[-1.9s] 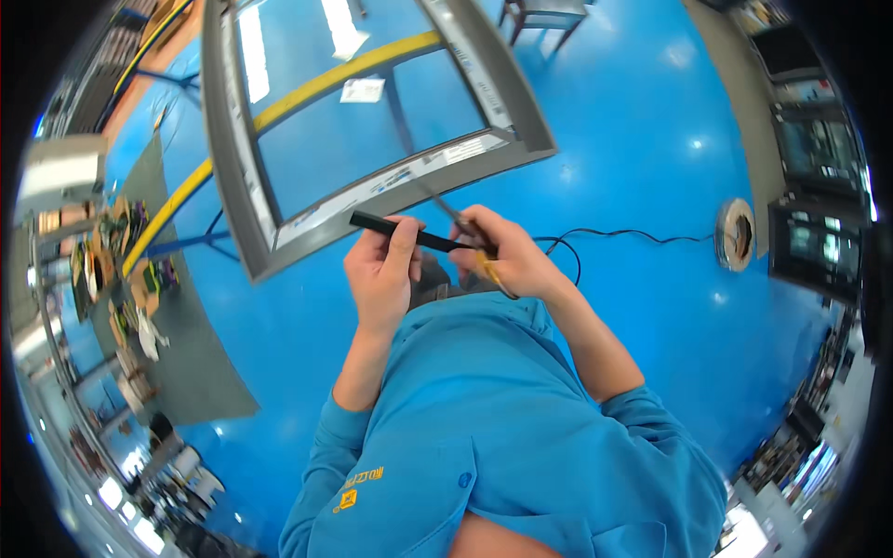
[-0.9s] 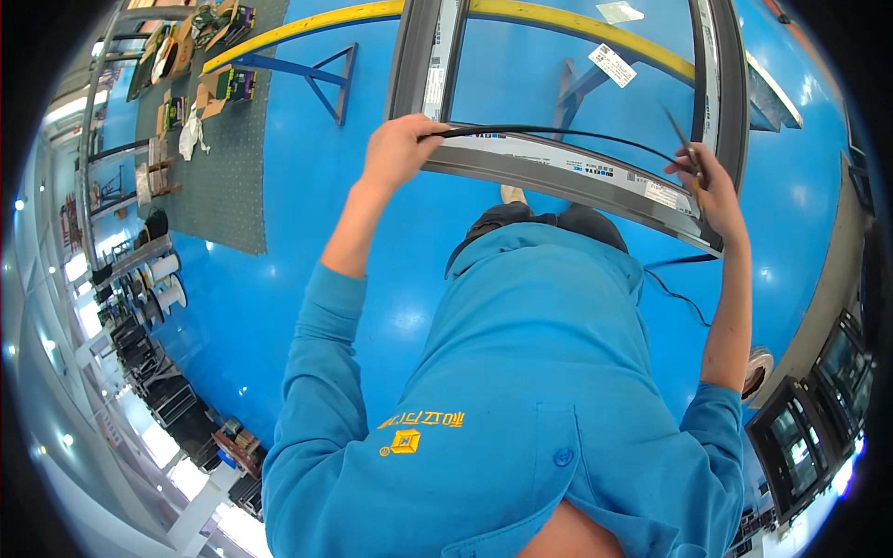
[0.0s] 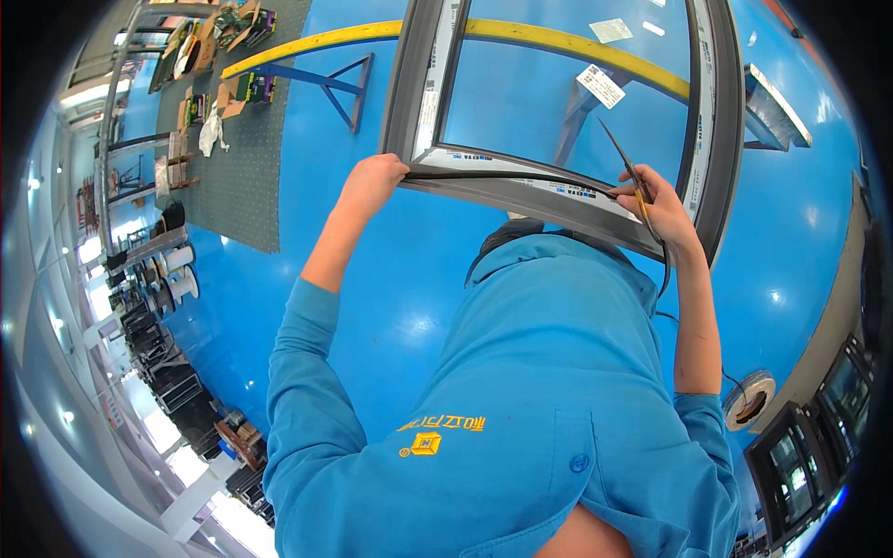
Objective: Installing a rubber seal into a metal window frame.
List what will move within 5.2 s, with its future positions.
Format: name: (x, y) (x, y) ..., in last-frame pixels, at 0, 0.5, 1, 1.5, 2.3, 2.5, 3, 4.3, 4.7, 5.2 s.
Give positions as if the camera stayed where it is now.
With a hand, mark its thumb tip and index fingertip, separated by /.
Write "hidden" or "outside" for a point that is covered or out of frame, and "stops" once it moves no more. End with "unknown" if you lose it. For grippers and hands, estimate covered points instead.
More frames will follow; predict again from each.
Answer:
black rubber seal strip: (537, 176) (538, 204) (548, 205) (532, 193) (487, 202) (483, 199) (462, 203) (636, 233) (629, 223) (641, 233)
scissors with yellow handle: (635, 179) (614, 197) (612, 194) (595, 170) (533, 182) (524, 179) (484, 194) (712, 191) (738, 194) (740, 215)
left hand: (398, 175)/(401, 173) (396, 191)/(397, 186) (400, 185)/(396, 184) (449, 196)/(445, 186) (440, 200)/(436, 189) (436, 200)/(431, 189) (436, 201)/(434, 187) (450, 200)/(462, 187) (459, 206)/(465, 192) (499, 211)/(503, 199)
right hand: (615, 193)/(618, 181) (610, 214)/(604, 195) (604, 213)/(599, 196) (581, 182)/(580, 173) (526, 205)/(530, 185) (522, 208)/(522, 185) (494, 207)/(482, 184) (719, 215)/(719, 195) (732, 222)/(730, 202) (722, 230)/(725, 213)

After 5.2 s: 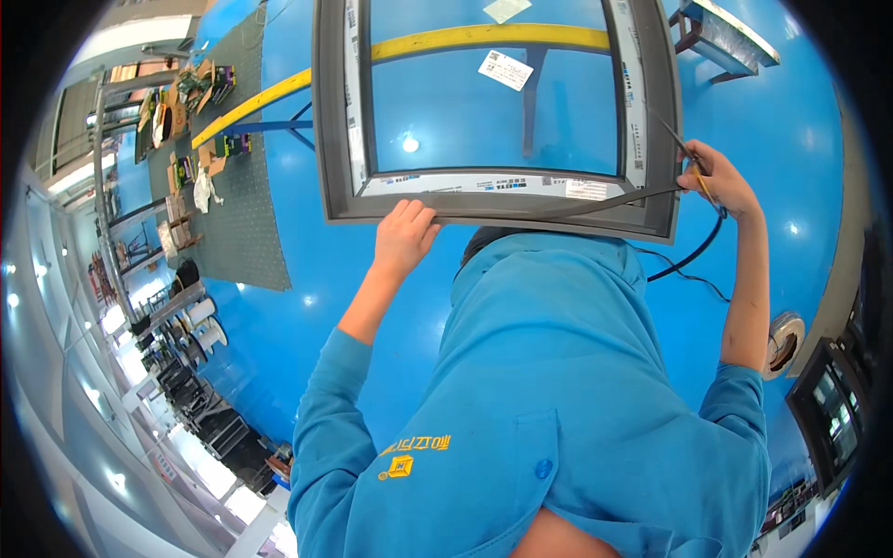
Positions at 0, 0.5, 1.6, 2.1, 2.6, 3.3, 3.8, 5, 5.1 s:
black rubber seal strip: (579, 209) (591, 213) (610, 225) (627, 227) (608, 228) (566, 247) (523, 237) (587, 267) (547, 229)
scissors with yellow handle: (692, 159) (676, 147) (672, 167) (662, 180) (672, 180) (695, 192) (719, 195) (725, 195) (717, 195)
left hand: (438, 224)/(437, 213) (510, 228)/(510, 217) (560, 236)/(559, 228) (596, 239)/(601, 228) (533, 235)/(536, 225) (331, 245)/(327, 236) (370, 222)/(374, 235) (354, 232)/(348, 228) (386, 232)/(374, 218)
right hand: (673, 181)/(676, 161) (666, 168)/(669, 146) (666, 190)/(672, 163) (667, 205)/(669, 175) (671, 204)/(674, 173) (689, 205)/(694, 181) (711, 210)/(715, 190) (712, 209)/(716, 190) (705, 212)/(708, 186)

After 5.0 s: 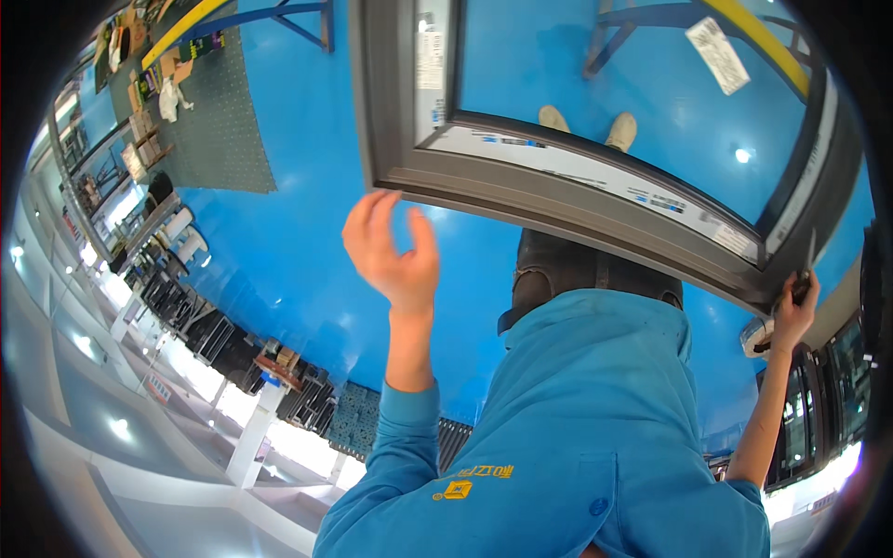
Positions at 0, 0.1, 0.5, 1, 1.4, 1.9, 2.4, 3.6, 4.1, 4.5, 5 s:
black rubber seal strip: (656, 261) (671, 262) (724, 278) (771, 294) (813, 281) (782, 255) (781, 248) (762, 267) (766, 267) (773, 261) (775, 252)
scissors with yellow handle: (805, 276) (801, 273) (781, 243) (801, 276) hidden (779, 171) (786, 176) (764, 238) (764, 238) (760, 230) (768, 219)
left hand: (416, 206)/(403, 196) (466, 212)/(452, 191) (678, 279)/(692, 270) (721, 278)/(734, 277) (728, 275)/(740, 271) (726, 295)/(732, 288) (731, 298)/(720, 292) (736, 297)/(731, 311) (751, 299)/(768, 297) (755, 281)/(765, 269) (755, 281)/(769, 270)
right hand: (790, 277)/(801, 265) (784, 277)/(798, 260) (772, 264)/(789, 244) (787, 295)/(798, 272) unknown

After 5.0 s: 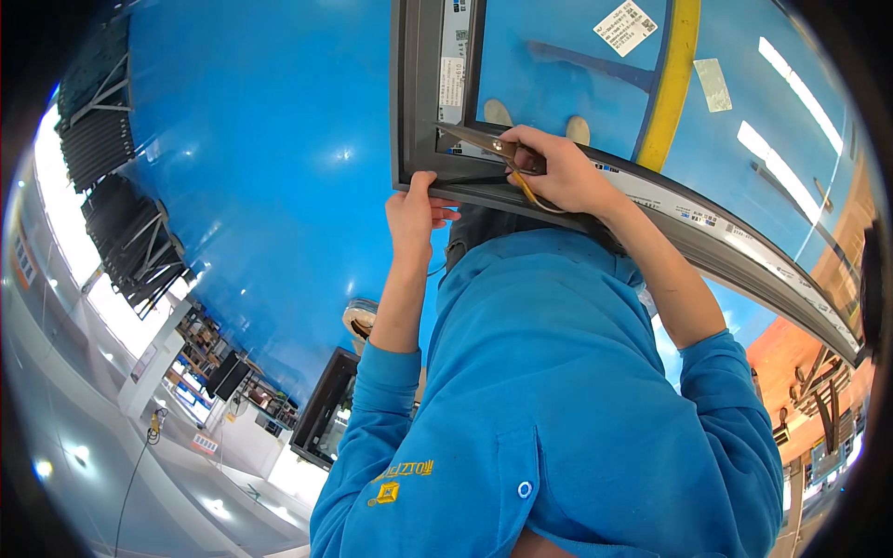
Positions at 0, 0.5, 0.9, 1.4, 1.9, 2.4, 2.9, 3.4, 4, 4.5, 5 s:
black rubber seal strip: (472, 181) (470, 194) (462, 189) (444, 188) (441, 187) (448, 187) (434, 184) (434, 184) (446, 184) (455, 190) (623, 158)
scissors with yellow handle: (502, 149) (487, 171) (482, 159) (458, 172) (448, 164) (476, 166) (481, 192) (477, 192) (477, 150) (478, 160) (732, 149)
left hand: (428, 176)/(447, 193) (428, 178)/(447, 194) (416, 181)/(421, 196) (395, 181)/(378, 187) (362, 155)/(363, 167) (393, 165)/(384, 174) (394, 156)/(376, 173) (392, 169)/(376, 169) (369, 168)/(362, 163) (426, 194)/(432, 178) (429, 188)/(437, 175)
right hand: (515, 179)/(503, 151) (505, 195)/(490, 167) (503, 190)/(488, 160) (486, 193)/(468, 172) (475, 188)/(465, 166) (502, 195)/(492, 172) (511, 204)/(495, 190) (502, 198)/(489, 183) (482, 183)/(480, 158) (500, 193)/(494, 165) (697, 178)/(706, 153)

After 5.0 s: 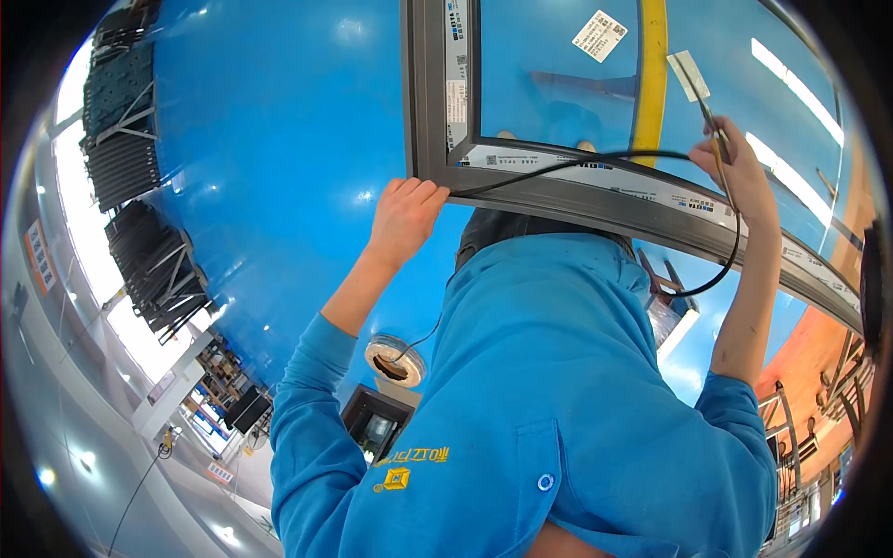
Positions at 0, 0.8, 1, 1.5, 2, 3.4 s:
black rubber seal strip: (614, 155) (607, 208) (619, 214) (634, 230) (643, 236) (614, 227)
scissors with yellow handle: (713, 128) (686, 195) (687, 196) (676, 205) (668, 209) (669, 184)
left hand: (443, 203)/(449, 190) (506, 212)/(509, 198) (535, 216)/(539, 204) (590, 227)/(588, 224) (577, 226)/(581, 222) (456, 209)/(455, 200)
right hand: (685, 163)/(691, 140) (677, 213)/(678, 193) (678, 221)/(676, 198) (675, 233)/(670, 206) (669, 240)/(664, 211) (655, 203)/(662, 178)

